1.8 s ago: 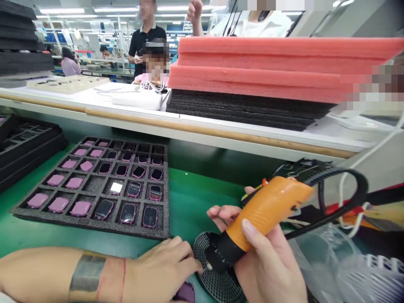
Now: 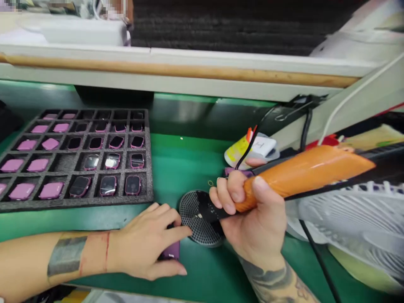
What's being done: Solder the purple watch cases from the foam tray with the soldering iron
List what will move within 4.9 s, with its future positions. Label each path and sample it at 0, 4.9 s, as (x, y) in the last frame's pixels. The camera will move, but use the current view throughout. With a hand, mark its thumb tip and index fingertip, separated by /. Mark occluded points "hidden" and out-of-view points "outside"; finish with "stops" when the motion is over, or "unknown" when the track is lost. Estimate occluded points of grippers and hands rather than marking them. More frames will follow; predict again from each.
purple watch case: (170, 248) (64, 163)
left hand: (189, 279)/(189, 235) (71, 159)/(67, 150)

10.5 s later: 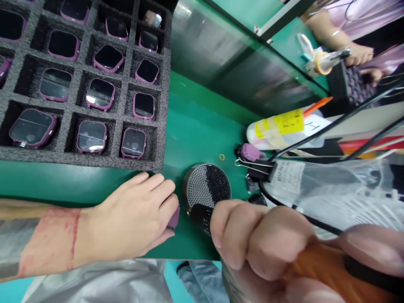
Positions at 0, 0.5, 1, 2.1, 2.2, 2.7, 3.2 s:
orange electric screwdriver-like tool: (309, 265) (379, 287) hidden (376, 268) (342, 272) (299, 270) hidden
left hand: (173, 225)/(166, 207) (182, 204)/(167, 200) (169, 220)/(171, 206) (168, 217)/(169, 214) (168, 218)/(167, 214) (171, 218)/(166, 214) (169, 221)/(166, 211)

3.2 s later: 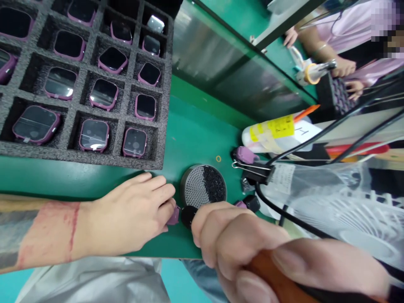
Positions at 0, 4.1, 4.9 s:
purple watch case: (172, 215) (176, 216) (177, 207)
left hand: (168, 221)/(165, 211) (162, 228)/(161, 230) (163, 216)/(173, 213)

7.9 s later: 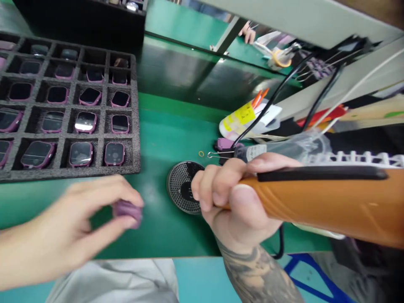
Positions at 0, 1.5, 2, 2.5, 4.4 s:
orange electric screwdriver-like tool: (297, 194) hidden (219, 216) (227, 182) hidden
purple watch case: (128, 213) (162, 211) (163, 211) (164, 218) (163, 216)
left hand: (137, 213)/(141, 219) (157, 223)/(162, 216) (159, 219)/(154, 222) (153, 230)/(152, 231) (158, 225)/(157, 224)

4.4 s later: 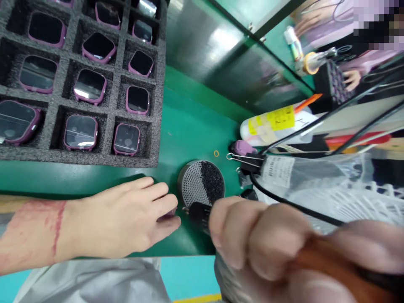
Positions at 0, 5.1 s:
purple watch case: (168, 215) outside
left hand: (162, 224)/(160, 222) outside

